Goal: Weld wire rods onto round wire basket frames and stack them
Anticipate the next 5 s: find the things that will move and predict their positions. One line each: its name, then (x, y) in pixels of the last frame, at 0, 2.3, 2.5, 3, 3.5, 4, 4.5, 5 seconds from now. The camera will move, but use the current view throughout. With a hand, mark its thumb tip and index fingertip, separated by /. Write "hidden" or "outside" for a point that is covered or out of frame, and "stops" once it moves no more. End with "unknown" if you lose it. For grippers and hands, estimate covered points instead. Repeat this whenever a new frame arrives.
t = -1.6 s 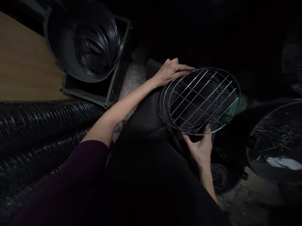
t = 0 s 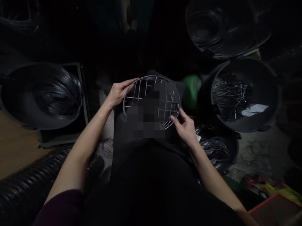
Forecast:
round wire basket frame: (152, 102) (154, 93) (147, 100) (143, 102) (143, 93) (146, 91) (141, 71) (140, 58)
left hand: (136, 82)/(139, 76) (148, 107)/(149, 82) (143, 108)/(130, 80) (141, 110)/(131, 88) (142, 107)/(133, 77) (140, 104)/(139, 81) (131, 89)/(126, 58) (130, 79)/(123, 43)

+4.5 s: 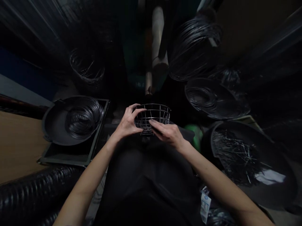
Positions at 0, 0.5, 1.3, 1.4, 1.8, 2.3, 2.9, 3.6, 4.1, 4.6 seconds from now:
round wire basket frame: (153, 119) (154, 111) (150, 106) (150, 104) (149, 101) (149, 98) (146, 107) (153, 108) (150, 105) (148, 104)
left hand: (143, 128)/(145, 110) (144, 122)/(146, 103) (145, 112)/(145, 93) (145, 112)/(144, 93) (145, 106)/(143, 90) (146, 98)/(142, 81) (140, 114)/(131, 91) (147, 117)/(147, 101) (147, 112)/(146, 95) (146, 106)/(145, 90)
right hand: (153, 129)/(148, 122) (155, 122)/(149, 117) (154, 110)/(149, 106) (156, 111)/(152, 105) (159, 100)/(163, 102) (160, 90)/(164, 93) (177, 137)/(174, 133) (155, 117)/(150, 109) (154, 110)/(149, 105) (157, 104)/(156, 103)

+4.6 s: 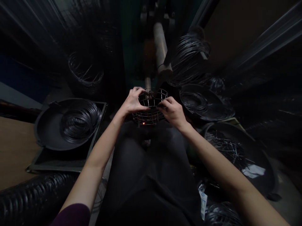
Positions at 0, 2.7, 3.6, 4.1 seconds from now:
round wire basket frame: (150, 107) (152, 114) (153, 118) (154, 118)
left hand: (147, 110)/(147, 95) (143, 122)/(135, 102) (148, 128)/(149, 112) (149, 129)/(151, 113)
right hand: (158, 107)/(157, 106) (221, 135)/(221, 138) (165, 130)/(161, 129) (158, 129)/(157, 122)

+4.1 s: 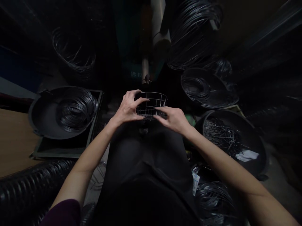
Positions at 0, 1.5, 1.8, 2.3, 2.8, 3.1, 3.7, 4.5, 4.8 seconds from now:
round wire basket frame: (150, 105) (146, 93) (145, 90) (144, 85) (139, 98) (146, 99) (150, 96) (146, 92) (146, 88)
left hand: (146, 117)/(148, 99) (143, 97)/(141, 78) (142, 91)/(141, 72) (132, 97)/(122, 74) (134, 106)/(127, 85) (140, 108)/(139, 91) (143, 103)/(143, 86) (144, 93)/(141, 76) (142, 86)/(140, 69)
right hand: (155, 117)/(153, 109) (156, 92)/(156, 91) (158, 86)/(157, 85) (190, 85)/(171, 100) (143, 108)/(144, 105) (146, 106)/(145, 100) (154, 100)/(150, 98) (156, 90)/(156, 88) (155, 83)/(157, 80)

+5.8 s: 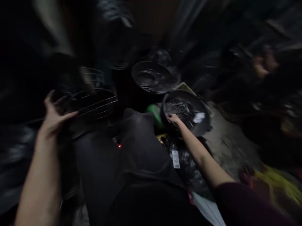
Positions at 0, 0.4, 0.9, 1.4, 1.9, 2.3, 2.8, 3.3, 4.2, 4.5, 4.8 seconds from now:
round wire basket frame: (90, 97) (88, 92) (93, 98) (102, 114) (102, 115) (98, 109) (97, 109) (92, 102) (80, 115) (91, 115) (97, 112)
left hand: (83, 116)/(59, 90) (83, 114)/(61, 92) (85, 117)/(60, 99) (102, 126)/(89, 110) (101, 126)/(92, 110) (99, 119)/(89, 102) (97, 114)/(86, 98) (93, 102)/(80, 85) (82, 126)/(70, 114) (92, 126)/(84, 112) (96, 122)/(89, 107)

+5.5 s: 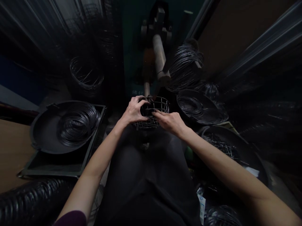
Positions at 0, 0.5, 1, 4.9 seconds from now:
round wire basket frame: (152, 112) (150, 113) (149, 106) (153, 147)
left hand: (147, 118)/(149, 105) (148, 116)/(148, 102) (147, 107)/(146, 92) (144, 137)/(142, 133)
right hand: (157, 117)/(152, 113) (158, 114)/(154, 111) (157, 104)/(157, 103) unknown

